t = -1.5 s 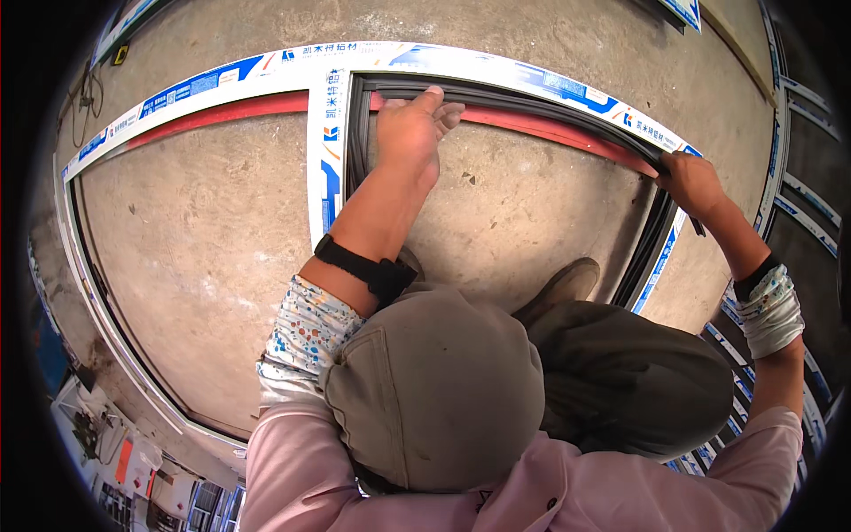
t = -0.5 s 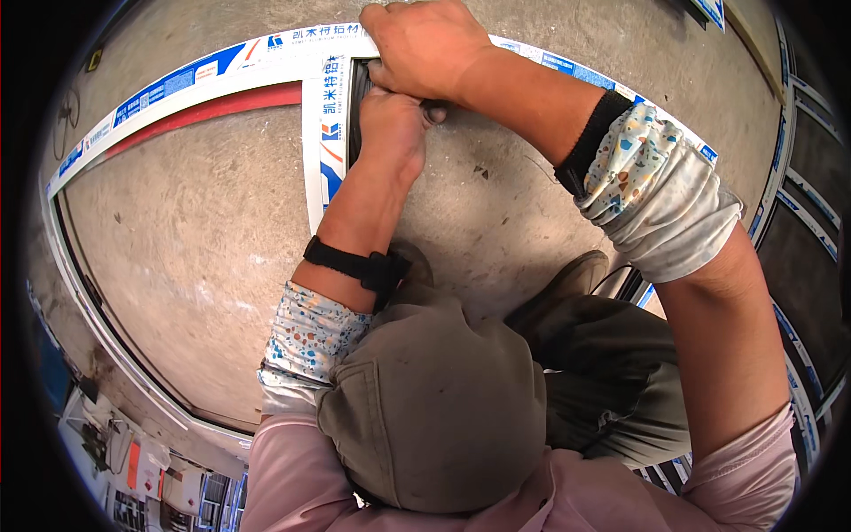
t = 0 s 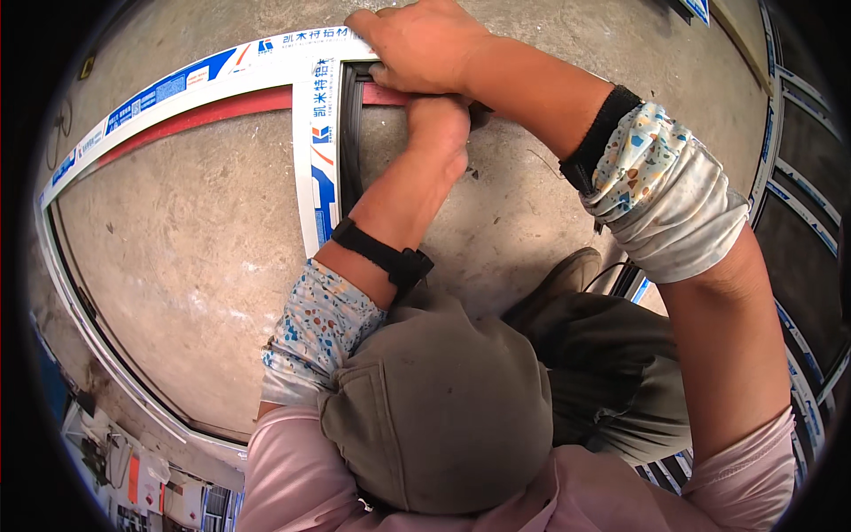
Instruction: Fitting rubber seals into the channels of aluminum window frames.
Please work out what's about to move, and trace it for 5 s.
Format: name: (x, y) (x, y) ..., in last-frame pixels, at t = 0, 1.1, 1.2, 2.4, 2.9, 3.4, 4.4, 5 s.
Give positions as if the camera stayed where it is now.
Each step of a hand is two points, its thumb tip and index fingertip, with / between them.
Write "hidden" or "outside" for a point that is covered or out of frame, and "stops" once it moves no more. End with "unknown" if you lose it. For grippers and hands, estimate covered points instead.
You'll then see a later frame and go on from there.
black rubber seal strip: (476, 106) (545, 102) (549, 105) (668, 151) (622, 155) (592, 141) (601, 151) (603, 144)
left hand: (464, 74)/(461, 65) (494, 92)/(502, 99) (498, 91)/(506, 99) (659, 165)/(645, 146) (675, 144)/(684, 125) (661, 139)/(659, 115) (659, 138)/(661, 111) (661, 142)/(667, 116)
right hand: (382, 57)/(387, 37) (607, 158)/(615, 140) (603, 172)/(613, 153) (693, 167)/(687, 158) (646, 137)/(639, 129) (630, 131)/(626, 119) (639, 135)/(635, 125) (631, 131)/(625, 123)

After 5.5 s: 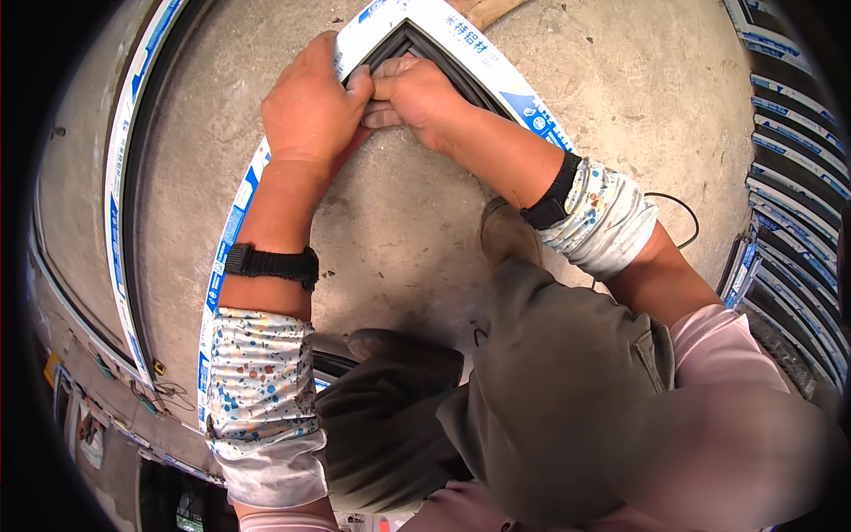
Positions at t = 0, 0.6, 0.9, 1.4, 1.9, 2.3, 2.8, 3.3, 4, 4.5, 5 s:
black rubber seal strip: (371, 64) (376, 57) (391, 45) (400, 37) (284, 187) (280, 190) (279, 188) (284, 181) stops
left hand: (359, 69)/(331, 36) (370, 61)/(336, 38) (380, 55)/(350, 23) (394, 40)/(358, 23) (333, 179)/(347, 183) (283, 167)/(299, 154) (289, 154)/(306, 140) (293, 148)/(311, 144) (276, 182)/(295, 169) (257, 222)/(271, 204) (253, 233)/(269, 213)
right hand: (357, 82)/(351, 86) (374, 91)/(357, 85) (374, 92)/(357, 85) (370, 90)/(360, 73) (324, 110)/(332, 120) (330, 103)/(340, 114) (318, 112)/(287, 99) (320, 121)/(286, 96) (332, 96)/(303, 77) (360, 73)/(326, 51) (381, 37)/(331, 29)

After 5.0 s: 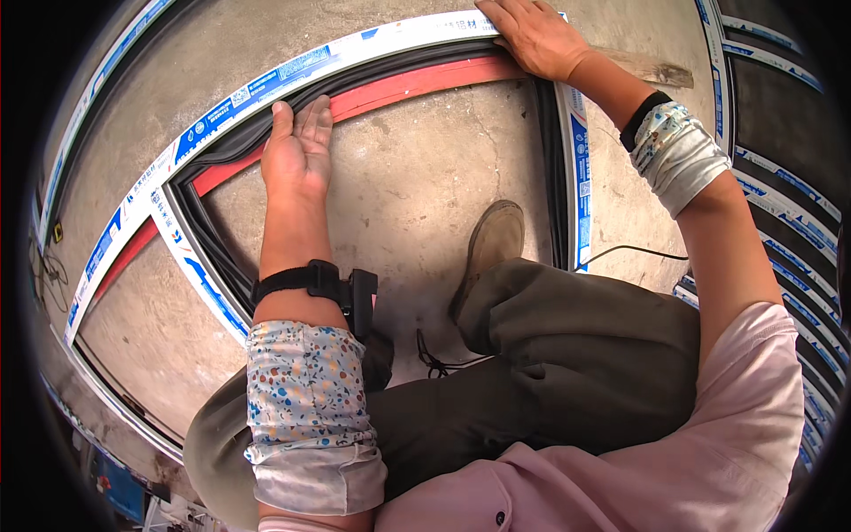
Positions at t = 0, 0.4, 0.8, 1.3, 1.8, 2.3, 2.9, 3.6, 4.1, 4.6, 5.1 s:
black rubber seal strip: (352, 76) (343, 75) (337, 80) (333, 78) (338, 78) (337, 80) (332, 81) (306, 96) (327, 83) (327, 82) (304, 95)
left hand: (276, 102)/(295, 101) (258, 111)/(269, 108) (257, 117)/(270, 111) (262, 111)/(270, 106) (258, 108)/(272, 102) (255, 113)/(266, 102) (255, 112)/(260, 113) (256, 115)/(258, 117) (243, 121)/(246, 130) stops
right hand: (507, 32)/(483, 2) (430, 46)/(412, 9) (448, 38)/(419, 8) (400, 55)/(385, 12) (385, 49)/(360, 23) (422, 41)/(398, 12) (454, 41)/(431, 2) (326, 70)/(308, 47) (353, 59)/(326, 33) (346, 66)/(317, 37) (312, 72)/(294, 52)

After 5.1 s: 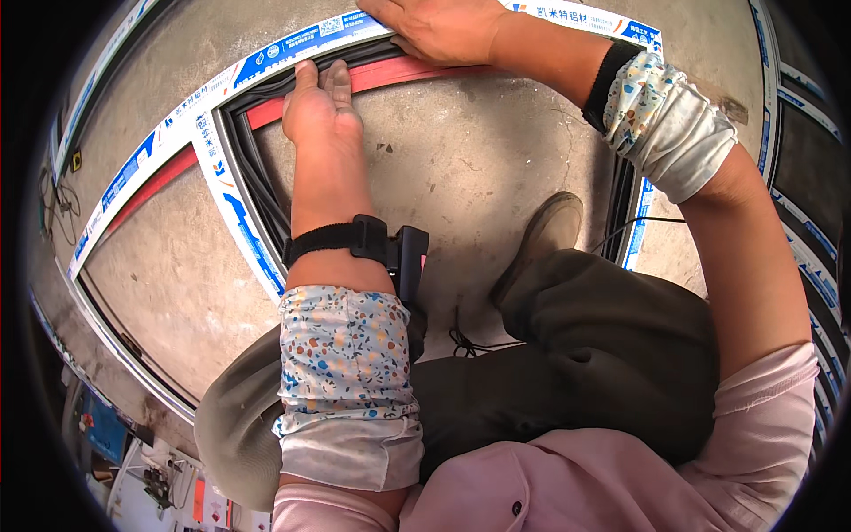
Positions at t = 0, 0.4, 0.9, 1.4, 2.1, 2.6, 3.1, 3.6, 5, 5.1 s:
black rubber seal strip: (386, 49) (405, 42) (408, 41) (423, 37) (329, 64) (363, 52) (371, 53) (326, 68) (312, 70) (291, 77)
left hand: (303, 64)/(308, 71) (293, 82)/(298, 81) (297, 65)/(307, 64) (306, 62)/(314, 60) (305, 65)/(312, 65) (305, 64)/(314, 64) (302, 66)/(311, 66) (295, 71)/(304, 69) (268, 90)/(286, 74) (270, 93)/(287, 78)
right hand: (405, 25)/(387, 1) (462, 25)/outside (519, 24)/outside (566, 26)/outside (341, 60)/(335, 19) (375, 28)/(363, 6) (385, 34)/(359, 8) (342, 53)/(323, 24) (322, 52)/(296, 35) (312, 60)/(293, 41)

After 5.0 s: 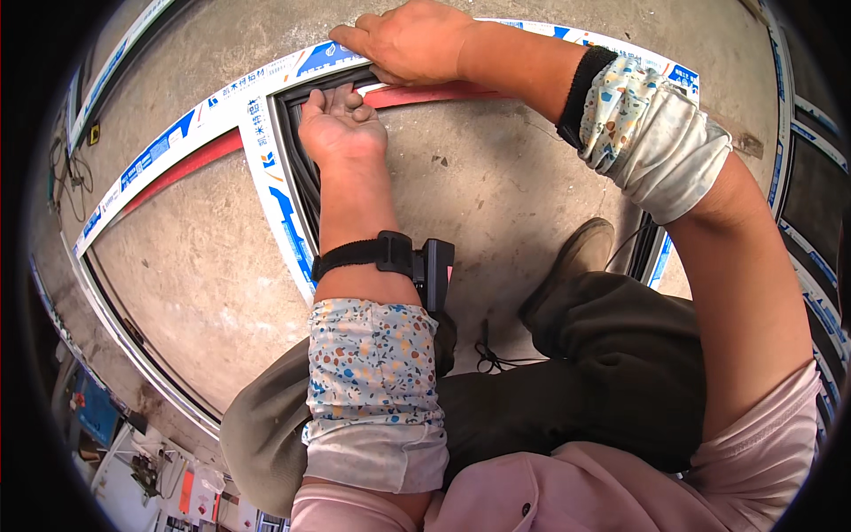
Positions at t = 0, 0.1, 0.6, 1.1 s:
black rubber seal strip: (362, 77) (339, 81) (303, 92) (297, 95)
right hand: (377, 60)/(351, 39) (366, 67)/(347, 45) (337, 69)/(331, 55) (317, 76)/(314, 61)

